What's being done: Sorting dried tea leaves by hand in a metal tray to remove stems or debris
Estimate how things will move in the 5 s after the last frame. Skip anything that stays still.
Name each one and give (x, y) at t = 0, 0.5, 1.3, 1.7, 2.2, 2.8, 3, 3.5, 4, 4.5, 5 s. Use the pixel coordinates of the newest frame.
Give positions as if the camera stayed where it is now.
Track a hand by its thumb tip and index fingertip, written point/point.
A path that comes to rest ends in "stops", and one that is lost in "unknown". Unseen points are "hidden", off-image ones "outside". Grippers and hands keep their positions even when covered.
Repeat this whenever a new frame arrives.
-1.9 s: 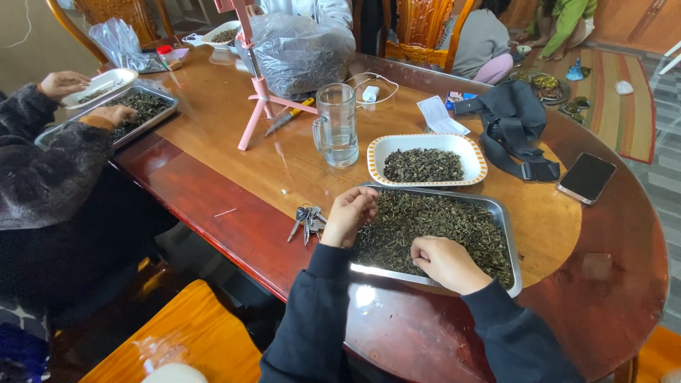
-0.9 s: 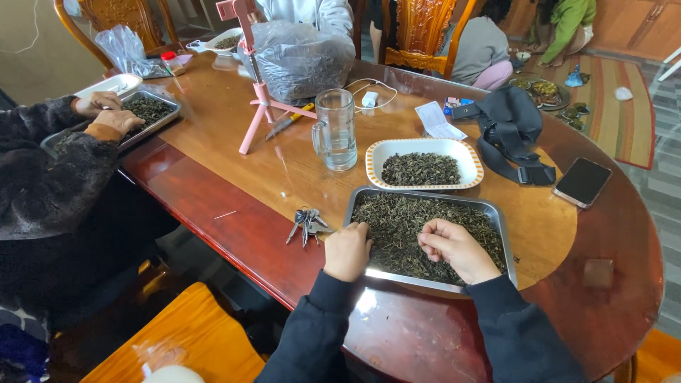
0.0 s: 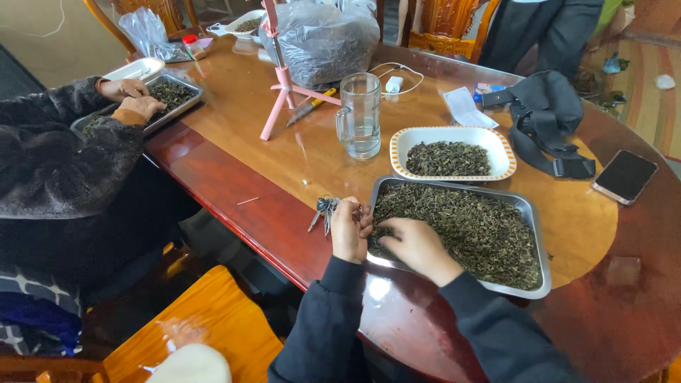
loose dried tea leaves: (455, 229) (444, 230) (439, 231) (437, 230) (441, 230) (441, 231) (441, 231) (442, 229) (451, 223) (436, 228) (439, 231)
left hand: (359, 203)/(355, 205) (362, 201)/(366, 202) (402, 225)/(398, 221) (396, 213)/(398, 207) (375, 195)/(383, 193) (403, 213)/(405, 212) (412, 236)/(411, 231) (406, 220)/(406, 220) (372, 200)/(373, 204) (382, 229)/(380, 233) (398, 226)/(390, 226)
right hand: (383, 238)/(378, 227) (434, 228)/(429, 224) (458, 220)/(455, 216) (451, 235)/(446, 229) (448, 237)/(446, 233) (465, 211)/(465, 208) (466, 212)/(464, 205) (440, 223)/(435, 220) (420, 240)/(420, 240) (452, 217)/(453, 209) (455, 216)/(450, 213)

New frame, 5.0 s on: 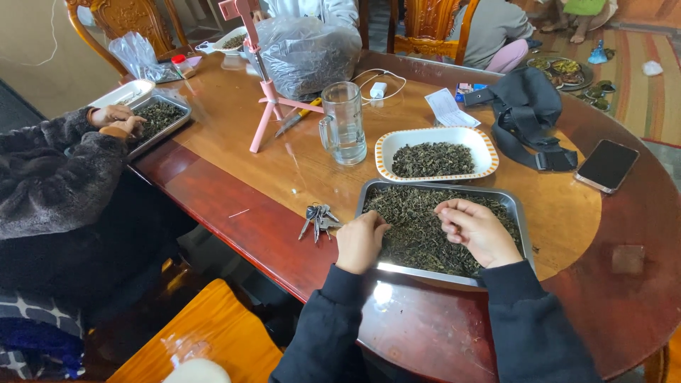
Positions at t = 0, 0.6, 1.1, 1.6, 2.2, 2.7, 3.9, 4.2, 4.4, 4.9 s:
loose dried tea leaves: (428, 230) (442, 224) (434, 231) stops
left hand: (388, 227)/(380, 227) (370, 206)/(372, 209) (375, 213)/(378, 210) (388, 233)/(395, 234) (399, 251)/(385, 252) (398, 230)/(389, 236) (398, 231)/(386, 238) (397, 231)/(387, 237) (398, 231)/(387, 238) (393, 225)/(386, 236)
right hand: (441, 213)/(436, 211) (438, 257)/(445, 263) (470, 203)/(467, 202) (482, 197)/(479, 193) (485, 197)/(480, 193) (465, 249)/(472, 246) (472, 204)/(475, 196) (499, 195)/(499, 187) (494, 195)/(492, 186) (501, 195)/(500, 187)

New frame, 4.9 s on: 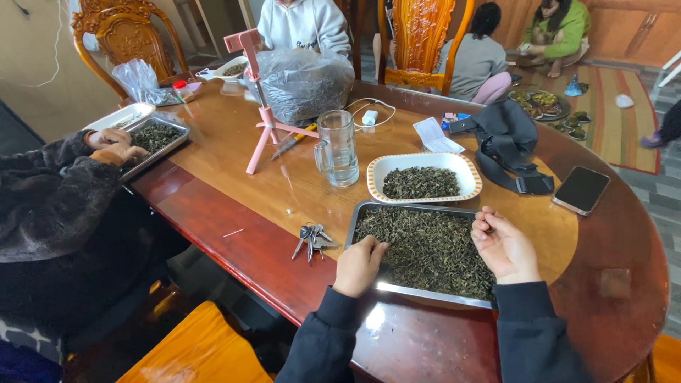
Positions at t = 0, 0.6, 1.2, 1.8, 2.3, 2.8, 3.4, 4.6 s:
left hand: (386, 244)/(378, 255) (386, 245)/(378, 254) (377, 245)/(370, 250) (367, 230)/(373, 224) (367, 228)/(375, 224) (407, 137)/(412, 148) (387, 209)/(390, 206) (396, 234)/(407, 233)
right hand: (486, 215)/(484, 208) (484, 217)/(479, 210) (489, 219)/(485, 218) (479, 190)/(482, 188) (456, 187)/(456, 184) (487, 207)/(485, 203) (475, 211)/(473, 208) (449, 241)/(443, 237)

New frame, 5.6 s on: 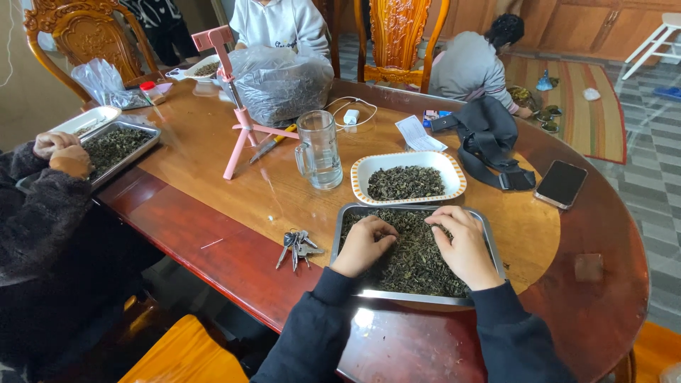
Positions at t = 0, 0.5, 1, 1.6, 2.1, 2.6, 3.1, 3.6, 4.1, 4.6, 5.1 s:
left hand: (394, 239)/(395, 236) (382, 221)/(384, 220) (377, 221)/(381, 217) (403, 247)/(405, 247) (400, 277)/(399, 274) (403, 263)/(404, 256) (408, 254)/(407, 249) (368, 214)/(367, 217) (364, 214)/(360, 213) (363, 214)/(362, 210) (344, 211)/(345, 206)
right hand: (435, 230)/(426, 224) (398, 259)/(395, 253) (428, 223)/(422, 223) (416, 263)/(423, 260) (420, 269)/(423, 265) (436, 245)/(432, 234) (468, 226)/(465, 218) (454, 226)/(457, 224) (405, 210)/(403, 212) (424, 207)/(419, 209) (392, 225)/(395, 220)

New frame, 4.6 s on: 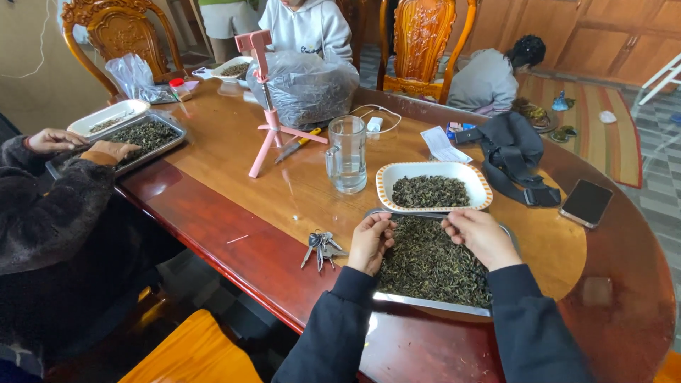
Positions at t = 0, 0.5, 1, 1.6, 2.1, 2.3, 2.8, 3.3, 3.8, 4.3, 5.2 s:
left hand: (389, 220)/(388, 216) (369, 215)/(371, 211) (361, 214)/(362, 209) (368, 212)/(374, 212) (367, 211)/(376, 213) (367, 210)/(375, 213) (367, 209)/(376, 213) (393, 217)/(398, 219) (415, 254)/(415, 252) (421, 245)/(424, 242) (410, 231)/(404, 234)
right hand: (450, 217)/(445, 218) (416, 232)/(418, 228) (438, 215)/(439, 210) (414, 214)/(418, 229) (400, 224)/(417, 229) (406, 235)/(414, 239) (406, 222)/(404, 223) (442, 242)/(438, 239) (430, 245)/(429, 244) (464, 230)/(462, 230) (440, 246)/(439, 245)

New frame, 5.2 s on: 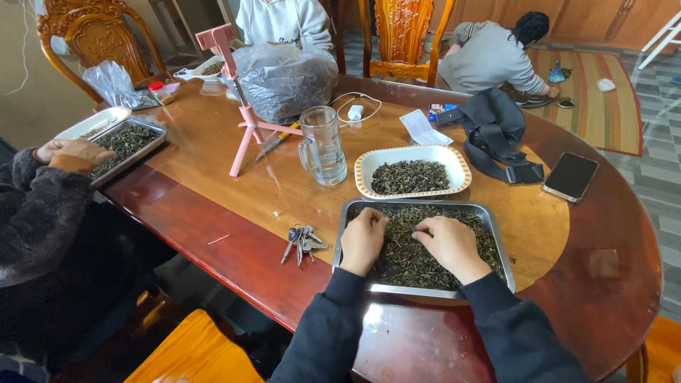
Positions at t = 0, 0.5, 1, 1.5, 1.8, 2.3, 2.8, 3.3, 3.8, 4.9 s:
left hand: (385, 219)/(381, 222) (370, 215)/(374, 214) (411, 255)/(405, 246) (401, 240)/(399, 238) (396, 233)/(393, 233) (380, 218)/(385, 222) (405, 252)/(402, 243) (391, 232)/(391, 232) (383, 218)/(385, 221) (358, 209)/(362, 208)
right hand: (416, 232)/(416, 231) (435, 227)/(435, 224) (465, 205)/(466, 205) (458, 209)/(456, 207) (473, 205)/(465, 205) (432, 251)/(436, 246) (463, 216)/(460, 219) (463, 221)/(461, 216) (423, 280)/(408, 274) (428, 276)/(425, 272)

